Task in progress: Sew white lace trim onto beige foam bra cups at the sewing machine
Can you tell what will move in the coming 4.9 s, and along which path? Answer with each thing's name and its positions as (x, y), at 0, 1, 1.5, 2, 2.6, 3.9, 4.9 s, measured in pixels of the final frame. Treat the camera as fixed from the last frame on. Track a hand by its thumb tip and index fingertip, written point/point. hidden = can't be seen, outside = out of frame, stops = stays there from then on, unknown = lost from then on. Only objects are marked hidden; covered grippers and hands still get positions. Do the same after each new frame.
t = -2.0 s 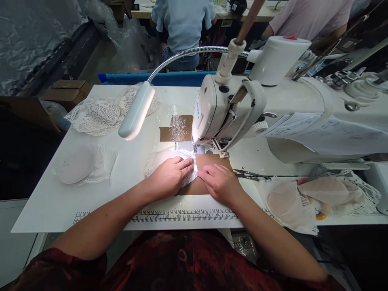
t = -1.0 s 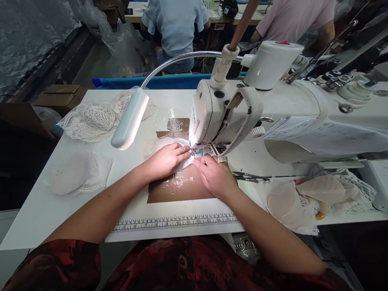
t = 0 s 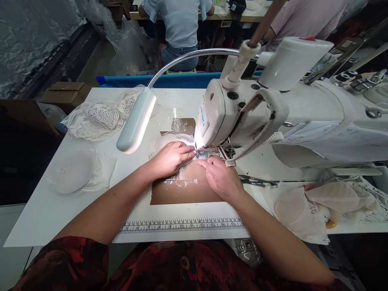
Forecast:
beige foam bra cup with white lace: (172, 151) (179, 176) (177, 172) (177, 170) (178, 169) (177, 156) (176, 155)
left hand: (182, 160)/(196, 155) (191, 173)/(194, 168) (187, 169)/(194, 164) (192, 173)/(196, 167) (190, 172)/(197, 163) (190, 166)/(196, 159) (190, 173)/(198, 167)
right hand: (211, 171)/(197, 161) (209, 173)/(198, 166) (206, 171)/(198, 166) (199, 184)/(194, 181) (204, 172)/(198, 167) (206, 168)/(197, 160) (205, 172)/(196, 166)

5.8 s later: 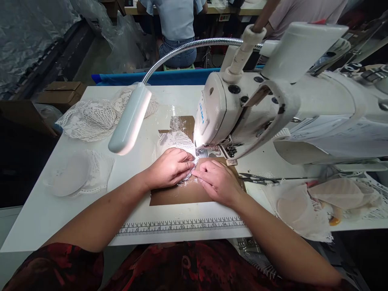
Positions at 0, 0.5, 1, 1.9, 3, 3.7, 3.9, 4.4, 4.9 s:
beige foam bra cup with white lace: (176, 154) (176, 154) (176, 153) (176, 153) (177, 154) (177, 154) (177, 154) (176, 154) (175, 147)
left hand: (191, 173)/(196, 166) (190, 175)/(199, 170) (193, 172)/(198, 163) (191, 174)/(198, 166) (191, 165)/(187, 169) (193, 170)/(193, 170) (194, 172)/(195, 170) (195, 173)/(197, 170) (194, 165)/(197, 158)
right hand: (203, 178)/(192, 175) (206, 171)/(196, 166) (205, 168)/(197, 158) (205, 170)/(196, 165) (208, 171)/(198, 164) (208, 170)/(199, 165) (207, 168)/(198, 161) (207, 174)/(199, 171) (206, 168)/(197, 161)

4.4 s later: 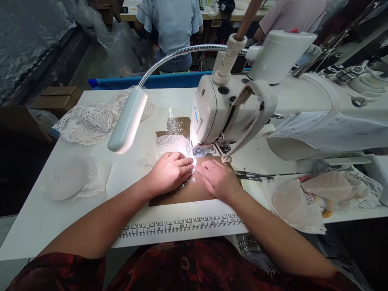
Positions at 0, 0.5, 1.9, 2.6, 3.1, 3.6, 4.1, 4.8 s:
beige foam bra cup with white lace: (173, 154) (173, 148) (157, 136) stops
beige foam bra cup with white lace: (70, 177) (70, 177) (60, 186) (182, 196) (192, 193) (193, 189) stops
left hand: (192, 173)/(195, 169) (191, 164)/(194, 158) (81, 161)/(71, 158) (181, 185)/(191, 173) (189, 173)/(184, 175) (195, 181)/(197, 176) (195, 177)/(195, 170) (190, 179)/(194, 168)
right hand: (204, 173)/(196, 171) (203, 167)/(195, 161) (206, 169)/(197, 166) (200, 193)/(195, 191) (200, 184)/(199, 184) (201, 176)/(201, 179) (201, 174)/(202, 178) (207, 161)/(204, 164)

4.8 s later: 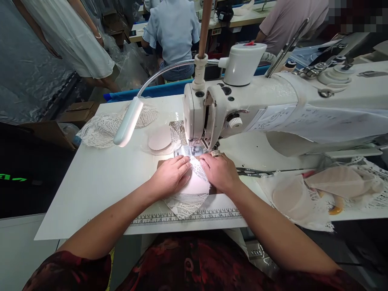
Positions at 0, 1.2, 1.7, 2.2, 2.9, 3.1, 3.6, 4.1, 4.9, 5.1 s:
beige foam bra cup with white lace: (190, 184) (189, 191) (190, 190) (188, 183) (186, 181) (186, 181) (180, 175) (179, 175) stops
left hand: (189, 175)/(193, 165) (191, 164)/(184, 174) (190, 164)/(182, 173) (190, 159)/(186, 163) (189, 168)/(192, 162) (189, 169)/(192, 158) (185, 163)/(191, 155) (193, 165)/(192, 164) (189, 160)/(188, 165) (190, 161)/(188, 165)
right hand: (204, 159)/(203, 162) (205, 164)/(203, 170) (212, 157)/(211, 166) (203, 163)/(201, 162) (199, 167)/(194, 159) (198, 167)/(195, 158) (199, 163)/(197, 155) (200, 164)/(197, 168) (198, 163)/(197, 167) (196, 161)/(196, 158)

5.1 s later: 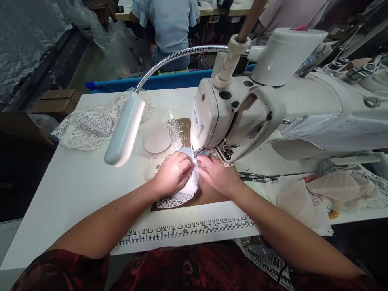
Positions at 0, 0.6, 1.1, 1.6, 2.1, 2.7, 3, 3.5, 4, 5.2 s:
beige foam bra cup with white lace: (178, 181) (178, 181) (179, 181) (179, 180) (177, 178) (175, 173) (174, 173) (177, 169) (177, 163) (176, 158)
left hand: (193, 167)/(191, 171) (193, 166)/(191, 171) (193, 168)/(194, 158) (193, 168)/(194, 158) (195, 178)/(196, 169) (187, 171)/(197, 168) (188, 171)/(198, 167) (189, 170)/(197, 164) (190, 167)/(197, 160) (181, 178)/(181, 173)
right hand: (199, 166)/(199, 161) (199, 166)/(194, 166) (199, 168)/(198, 171) (202, 173)/(196, 173) (204, 173)/(195, 169) (204, 174)/(196, 172) (207, 170)/(195, 164) (205, 168)/(196, 163) (207, 169)/(195, 162) (205, 174)/(192, 171)

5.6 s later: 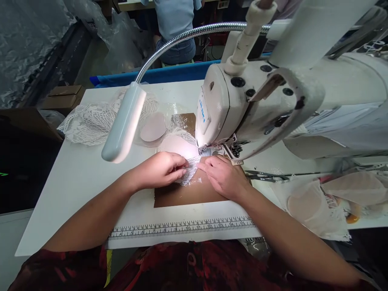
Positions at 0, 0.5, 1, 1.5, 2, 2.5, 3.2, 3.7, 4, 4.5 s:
left hand: (185, 172)/(188, 172) (191, 172)/(200, 163) (194, 171)/(200, 162) (191, 175)/(197, 171) (188, 176)/(198, 176) (188, 177)/(196, 177) (191, 167)/(200, 159) (191, 166)/(200, 161) (190, 162)/(198, 155) (189, 160)/(194, 148)
right hand: (209, 170)/(197, 166) (210, 171)/(200, 166) (213, 168)/(200, 161) (213, 178)/(199, 176) (213, 178)/(200, 176) (210, 180)/(199, 177) (211, 177)/(201, 177) (212, 167)/(201, 161) (211, 166)/(200, 159) (214, 168)/(202, 161)

